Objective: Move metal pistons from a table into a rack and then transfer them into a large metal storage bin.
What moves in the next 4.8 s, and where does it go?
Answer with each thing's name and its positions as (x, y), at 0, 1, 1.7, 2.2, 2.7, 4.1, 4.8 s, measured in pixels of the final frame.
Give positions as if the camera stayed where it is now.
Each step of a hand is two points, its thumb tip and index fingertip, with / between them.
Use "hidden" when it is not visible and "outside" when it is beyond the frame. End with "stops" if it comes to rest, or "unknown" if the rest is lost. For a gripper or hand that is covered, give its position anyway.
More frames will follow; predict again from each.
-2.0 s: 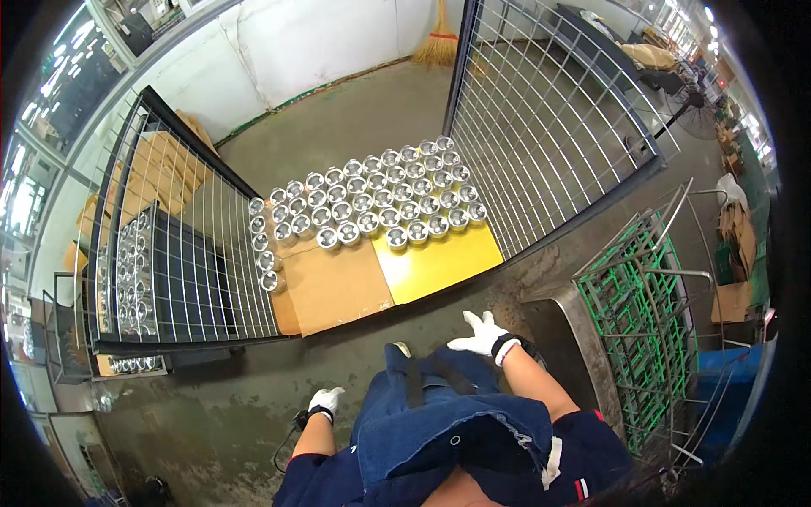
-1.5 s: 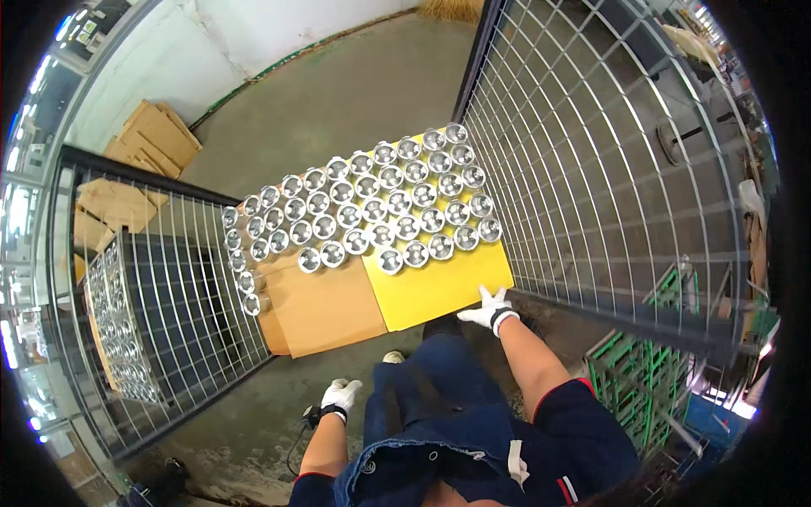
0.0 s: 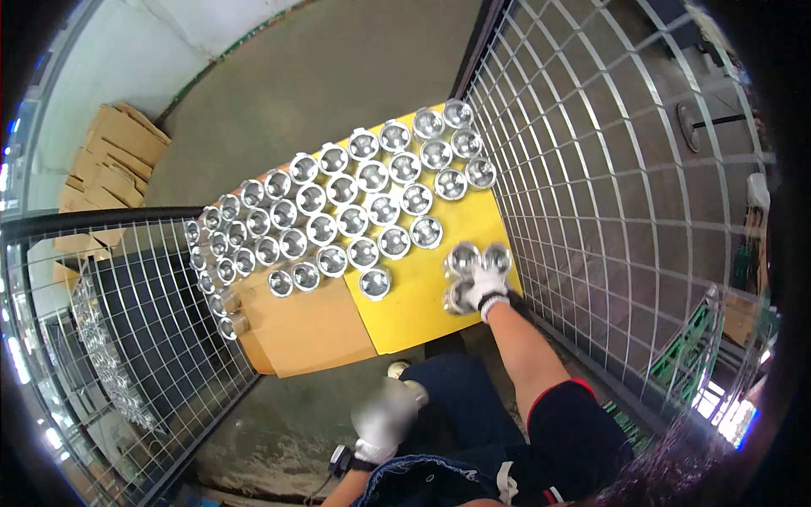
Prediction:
bunch of four silver pistons: (474, 273) hidden (661, 449) (658, 445) (665, 450) (669, 503) hidden
pair of silver pistons: (388, 409) (429, 489) outside (673, 467) (660, 449) hidden hidden
left hand: (393, 426)/(395, 415) outside/(434, 496) outside (665, 482)/(675, 473) (657, 456)/(660, 449) outside (371, 451)/(350, 429)

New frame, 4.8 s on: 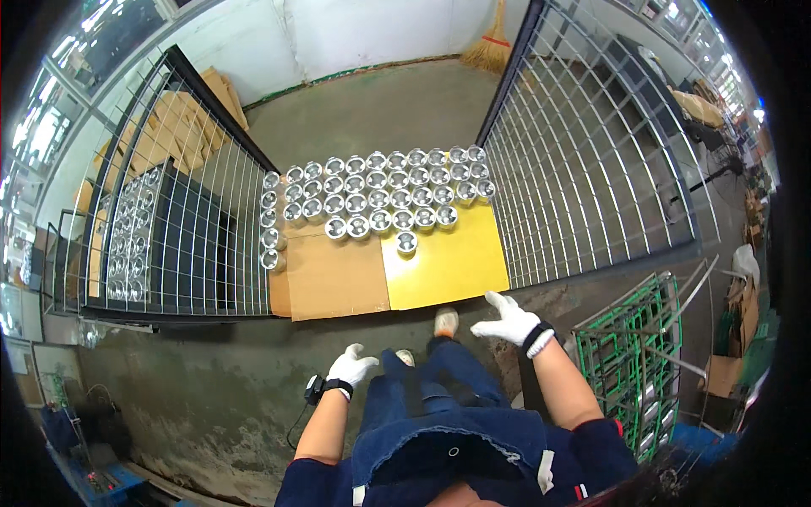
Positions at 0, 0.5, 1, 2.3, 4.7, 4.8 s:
bunch of four silver pistons: (435, 207) (435, 207) (434, 213) (438, 216) (662, 440) (656, 446)
pair of silver pistons: (393, 232) (393, 232) (392, 233) (405, 281) (694, 337) (688, 337)
left hand: (378, 365)/(360, 351) (371, 323)/(348, 317) (403, 255)/(393, 238) (405, 292)/(406, 286) (711, 337)/(707, 328) (704, 340)/(698, 328)
right hand: (476, 332)/(492, 293) (438, 246)/(452, 221) (430, 235)/(428, 210) (437, 233)/(432, 220) (659, 431)/(663, 423) (653, 438)/(655, 432)

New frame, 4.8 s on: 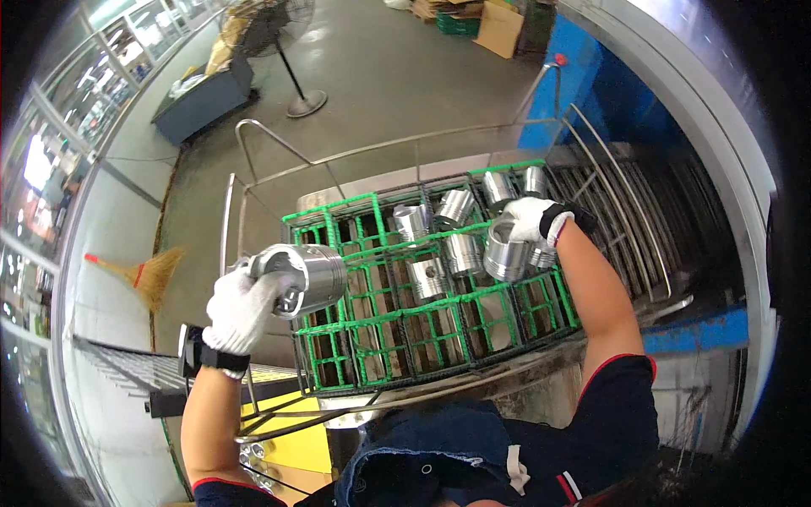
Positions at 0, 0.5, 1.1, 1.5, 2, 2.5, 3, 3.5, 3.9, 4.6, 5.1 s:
bunch of four silver pistons: (513, 251) (539, 300) (543, 266) stops
pair of silver pistons: (298, 279) (345, 311) (340, 304) (347, 284) stops
pair of silver pistons: (251, 447) (251, 447) (251, 447) (251, 447) (251, 447) (251, 447) (251, 447) (251, 447) (251, 447) (260, 447) (280, 458)
left hand: (278, 280)/(273, 280) (334, 306)/(322, 316) (346, 302)/(321, 316) (324, 288)/(312, 281) (267, 353)/(264, 339) (304, 463)/(305, 459) outside outside (285, 473)/(277, 475) (269, 444)/(268, 442) (293, 465)/(290, 458)
right hand: (506, 241)/(503, 227) (539, 296)/(553, 290) (355, 319)/(357, 317) (375, 265)/(380, 251) (405, 240)/(405, 216) (406, 384)/(381, 361) (303, 498)/(290, 471) (274, 437)/(268, 408) (246, 396)/(231, 379) (252, 385)/(243, 384) (253, 384)/(246, 383)

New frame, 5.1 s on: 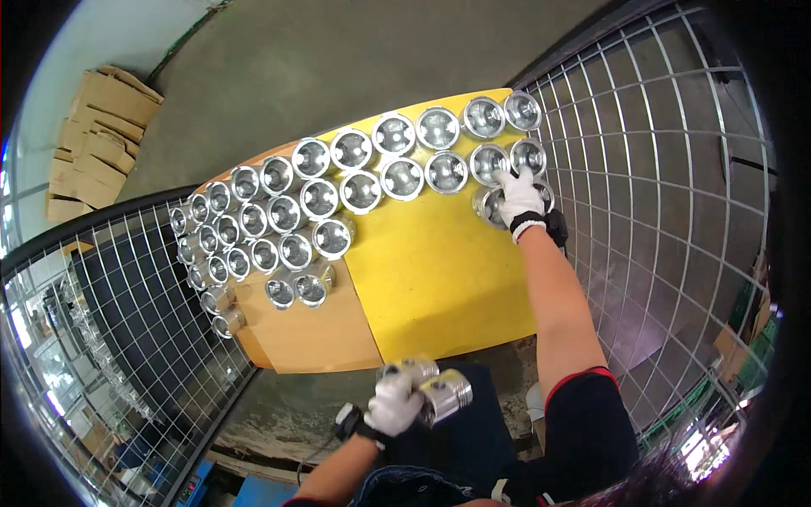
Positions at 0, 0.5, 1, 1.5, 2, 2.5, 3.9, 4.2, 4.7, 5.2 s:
bunch of four silver pistons: (511, 181) (452, 387) outside outside (663, 466) (673, 442) (685, 430) stops
pair of silver pistons: (428, 387) (334, 472) (327, 488) outside hidden hidden (610, 501) outside (620, 504) (620, 504)
left hand: (417, 392)/(423, 376) (324, 468)/(322, 456) (309, 478)/(313, 466) outside unknown
right hand: (504, 202)/(497, 178) (451, 405)/(460, 376) outside outside (651, 487)/(667, 475) (664, 470)/(679, 457) outside (588, 506)/(593, 500) (613, 484)/(620, 470) (667, 445)/(681, 425)

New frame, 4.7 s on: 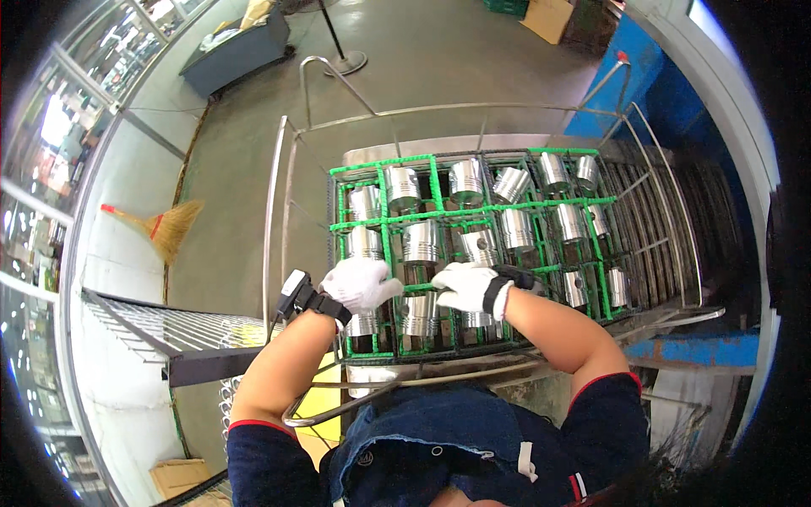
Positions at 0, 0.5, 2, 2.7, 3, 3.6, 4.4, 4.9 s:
left hand: (396, 289)/(380, 284) (300, 350)/(288, 330) unknown
right hand: (436, 303)/(434, 288) (370, 241)/(372, 213) outside outside outside outside outside outside

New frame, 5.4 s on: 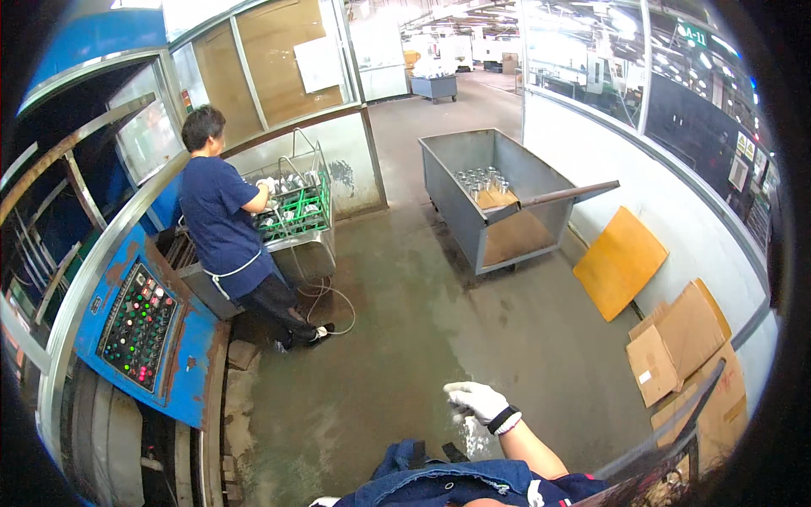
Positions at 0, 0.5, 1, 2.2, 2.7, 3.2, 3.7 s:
pair of silver pistons: hidden hidden (293, 227) (293, 227) (293, 227) (293, 227) (311, 226)
metal wire rack handle: hidden (284, 207) (284, 207) (292, 226) (308, 212) (320, 191) (326, 182)
left hand: (350, 498)/(339, 498) (358, 357)/(356, 353) (365, 217)/(349, 216) (309, 166)/(306, 174) (309, 171)/(308, 174) (313, 163)/(303, 167) (306, 188)/(302, 191)
right hand: (452, 397)/(446, 391) (466, 323)/(467, 328) (449, 220)/(442, 224) (393, 154)/(392, 160) (347, 159)/(349, 164) (323, 173)/(325, 179) (306, 182)/(307, 187)

